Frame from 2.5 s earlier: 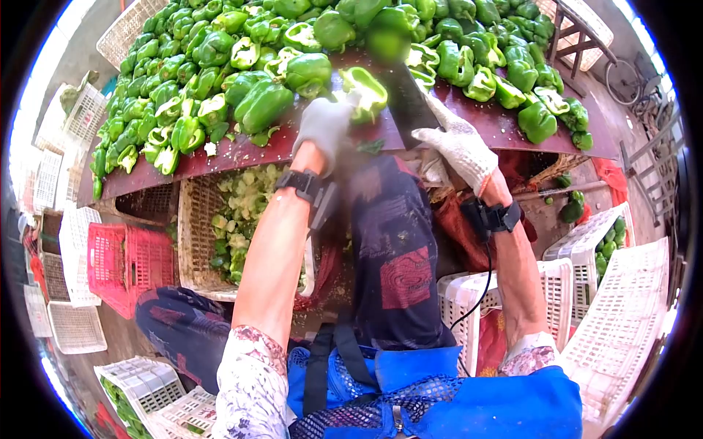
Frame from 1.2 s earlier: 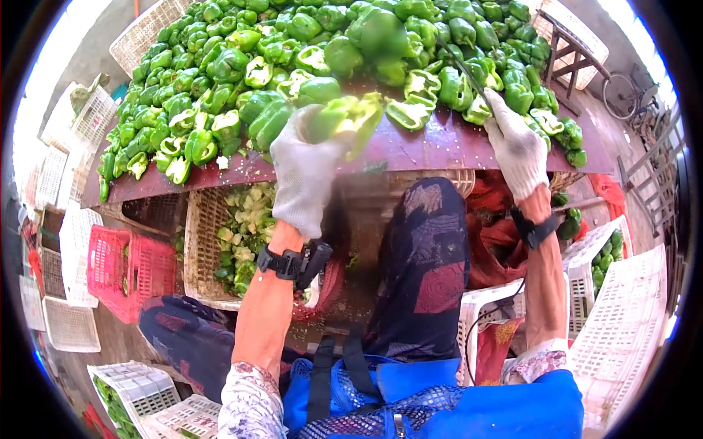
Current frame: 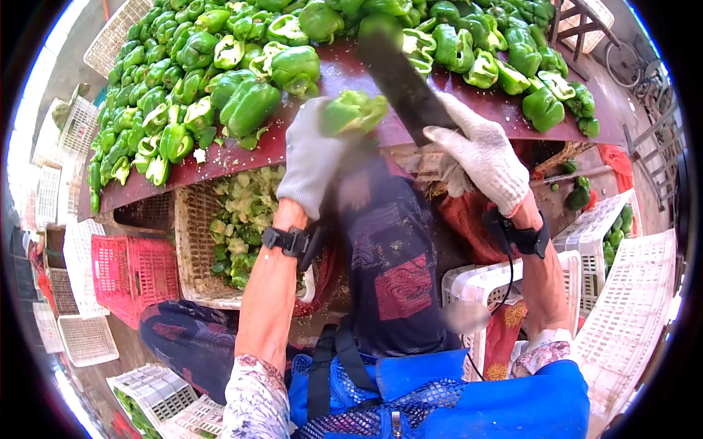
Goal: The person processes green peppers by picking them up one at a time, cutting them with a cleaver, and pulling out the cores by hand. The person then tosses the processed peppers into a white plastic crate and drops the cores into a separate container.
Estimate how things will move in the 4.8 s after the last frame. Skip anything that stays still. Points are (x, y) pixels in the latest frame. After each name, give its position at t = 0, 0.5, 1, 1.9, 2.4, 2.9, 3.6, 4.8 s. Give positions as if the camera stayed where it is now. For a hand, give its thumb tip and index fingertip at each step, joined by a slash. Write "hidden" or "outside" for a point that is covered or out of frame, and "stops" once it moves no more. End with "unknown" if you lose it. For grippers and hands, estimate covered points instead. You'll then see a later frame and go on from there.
cleaver with wooden handle: (404, 88) (404, 81) (395, 87) (399, 108) (383, 110) (459, 90) (456, 93) (437, 85)
cut green pepper half: (354, 112) (357, 124) (357, 118) (359, 89) (332, 69) (324, 98) (314, 111) hidden
left hand: (357, 131)/(335, 101) (367, 147)/(340, 109) (361, 140)/(339, 104) (354, 111)/(345, 73) (341, 89)/(314, 54) (327, 92)/(300, 83) (302, 106)/(293, 105) (183, 177)/(183, 172)
right hand: (436, 134)/(434, 98) (436, 134)/(432, 108) (425, 131)/(417, 103) (424, 136)/(412, 123) (424, 161)/(417, 122) (475, 143)/(480, 108) (471, 119)/(471, 93) (338, 118)/(337, 93)

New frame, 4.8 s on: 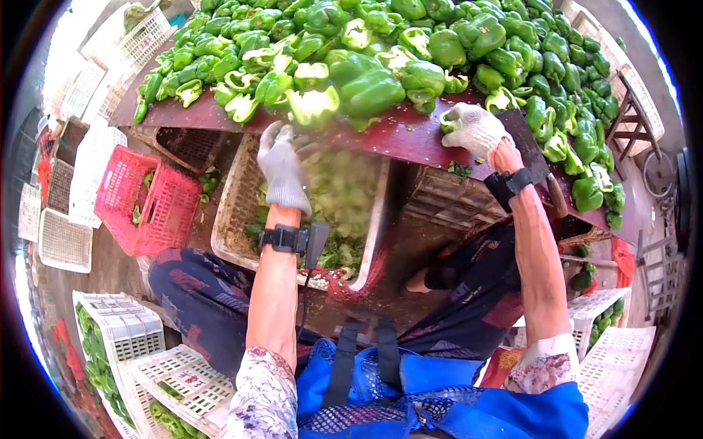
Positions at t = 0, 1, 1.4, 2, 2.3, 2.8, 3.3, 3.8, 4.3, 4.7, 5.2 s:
cut green pepper half: hidden (356, 194) (330, 186) (325, 165) (148, 231) hidden hidden hidden hidden hidden hidden
large long green pepper: (371, 94) (371, 94) (371, 94) (371, 94) (371, 94) (373, 93) (368, 90) (415, 122) (473, 141) (473, 139) (468, 140)
left hand: (285, 125)/(283, 121) (359, 162)/(371, 155) (307, 156)/(334, 160) (333, 171)/(335, 149) (156, 222)/(167, 207) (112, 329)/(95, 317) (342, 142)/(334, 130) (421, 150)/(404, 100) (463, 161)/(466, 113) (478, 159)/(467, 121) (473, 164)/(462, 115)
right hand: (446, 140)/(449, 118) (355, 220)/(357, 197) (409, 130)/(412, 105) (351, 167)/(360, 184) (409, 123)/(403, 93) (394, 97)/(384, 59) (369, 122)/(376, 68) (427, 156)/(430, 93) (545, 181)/(547, 177) (541, 196)/(547, 193) (534, 213)/(546, 188)

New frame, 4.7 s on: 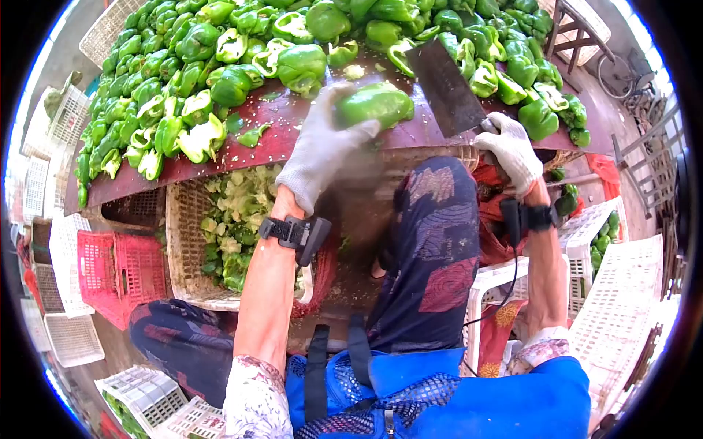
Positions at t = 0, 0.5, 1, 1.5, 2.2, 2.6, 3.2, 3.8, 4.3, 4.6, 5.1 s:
cleaver with wooden handle: (445, 88) (431, 89) (429, 116) (420, 83) (358, 68) (376, 107) (395, 88) (381, 118) (386, 13) (220, 318) (213, 274)
large long green pepper: (375, 106) (369, 108) (368, 113) (365, 112) (370, 107) (366, 105) (353, 105) (284, 117) (228, 147) (217, 154) (238, 146)
left hand: (377, 130)/(353, 92) (377, 136)/(344, 87) (380, 143)/(360, 96) (374, 146)/(347, 118) (368, 128)/(352, 113) (360, 119)/(353, 115) (339, 138)/(344, 136) (270, 149)/(272, 126) (221, 193)/(194, 144) (211, 170)/(153, 158) (240, 248)/(223, 213)
right hand: (477, 142)/(484, 135) (468, 167)/(474, 134) (441, 186)/(450, 156) (438, 155)/(455, 101) (431, 171)/(419, 96) (415, 149)/(397, 109) (454, 166)/(448, 133) (414, 156)/(401, 106) (371, 142)/(375, 125) (320, 227)/(254, 212) (312, 201)/(264, 181)

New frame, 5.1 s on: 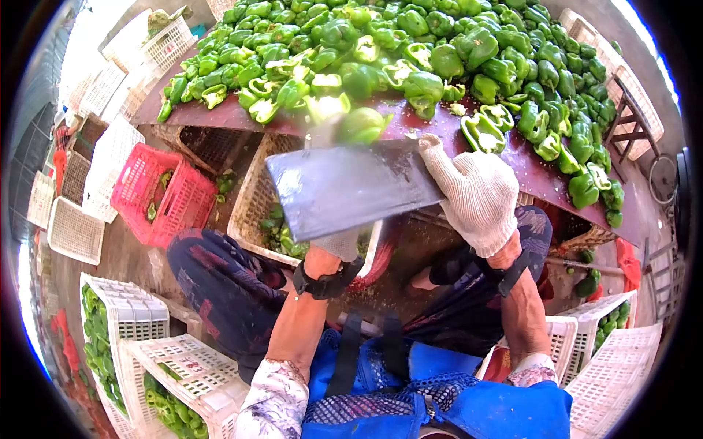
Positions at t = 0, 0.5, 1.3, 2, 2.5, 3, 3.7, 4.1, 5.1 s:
cleaver with wooden handle: (354, 189) (459, 99) (386, 122) (392, 117) (392, 128) stops
large long green pepper: (361, 126) (354, 146) (358, 145) (360, 145) (364, 160) (307, 160) (326, 169) (323, 168) (318, 166)
left hand: (348, 196)/(340, 167) (349, 155)/(341, 122) (362, 130)/(354, 124) (346, 133)/(358, 124) (364, 150)/(372, 144) (283, 155)/(316, 148) (312, 152)/(332, 150) (325, 163)/(330, 147) (291, 160)/(315, 152)
right hand: (443, 169)/(424, 141) (474, 150)/(476, 147) (421, 159)/(427, 161) (411, 144)/(406, 117) (379, 166)/(369, 161) (373, 155)/(362, 134) (330, 173)/(333, 169) (334, 168)/(340, 179) (374, 139)/(366, 124)

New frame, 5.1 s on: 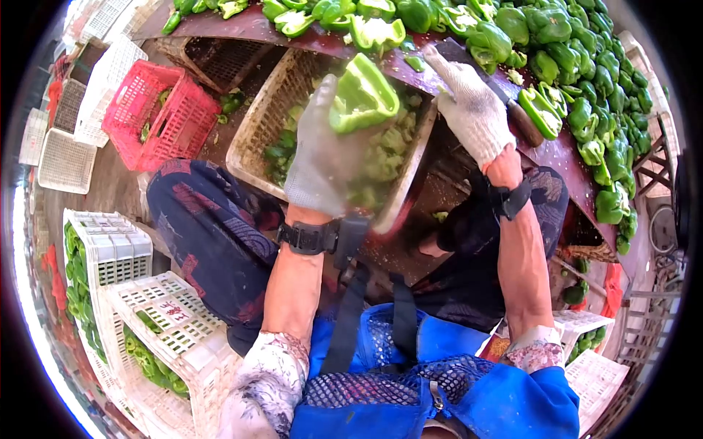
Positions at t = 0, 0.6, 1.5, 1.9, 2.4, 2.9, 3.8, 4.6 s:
large long green pepper: (361, 94) (373, 78) (338, 101) (374, 75) (356, 98) (338, 96) (338, 95) (367, 98)
left hand: (330, 79)/(359, 76) (326, 81)/(351, 80) (311, 101)/(349, 95) (344, 92)/(354, 89) (335, 85)/(332, 82) (322, 103)/(327, 96) (324, 101)/(331, 98) (357, 107)/(364, 99)
right hand: (438, 80)/(431, 59) (374, 92)/(378, 92) (373, 90)/(362, 93) (368, 90)/(364, 86) (370, 111)/(359, 101) (402, 77)/(391, 68) (378, 97)/(376, 108) (510, 100)/(521, 88)

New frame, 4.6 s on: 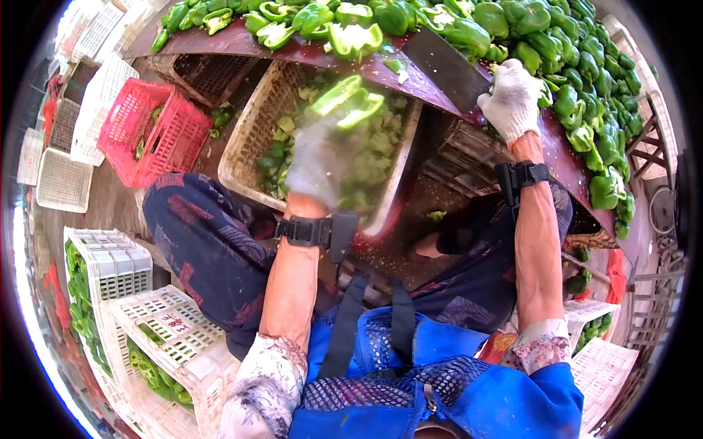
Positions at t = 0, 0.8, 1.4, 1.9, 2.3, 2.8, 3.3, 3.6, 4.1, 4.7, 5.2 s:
cleaver with wooden handle: (445, 69) (355, 108) (446, 16) (436, 33) (526, 48) (523, 79) stops
large long green pepper: (347, 103) (335, 85) (305, 94) (38, 288) hidden hidden hidden hidden hidden hidden hidden
long green pepper half: (517, 100) (517, 100) (517, 100) (517, 100) (517, 100) (513, 96) (405, 139) (390, 140) (399, 113) (368, 120) (331, 161)
left hand: (338, 113)/(345, 104) (322, 105)/(324, 95) (288, 98)/(291, 83) (65, 236)/(55, 193) (81, 187)/(86, 138) (357, 75)/(388, 75) (415, 101)/(420, 99) (377, 101)/(397, 101) (371, 109)/(380, 98) (330, 92)/(341, 83) (320, 98)/(328, 104)
right hand: (491, 94)/(501, 81) (422, 133)/(415, 116) (458, 57)/(462, 63) (444, 74)/(443, 78) (518, 64)/(528, 51) (495, 106)/(502, 71) (409, 172)/(399, 88) (397, 168)/(383, 100) (428, 107)/(411, 87) (427, 99)/(416, 95) (463, 45)/(479, 19)

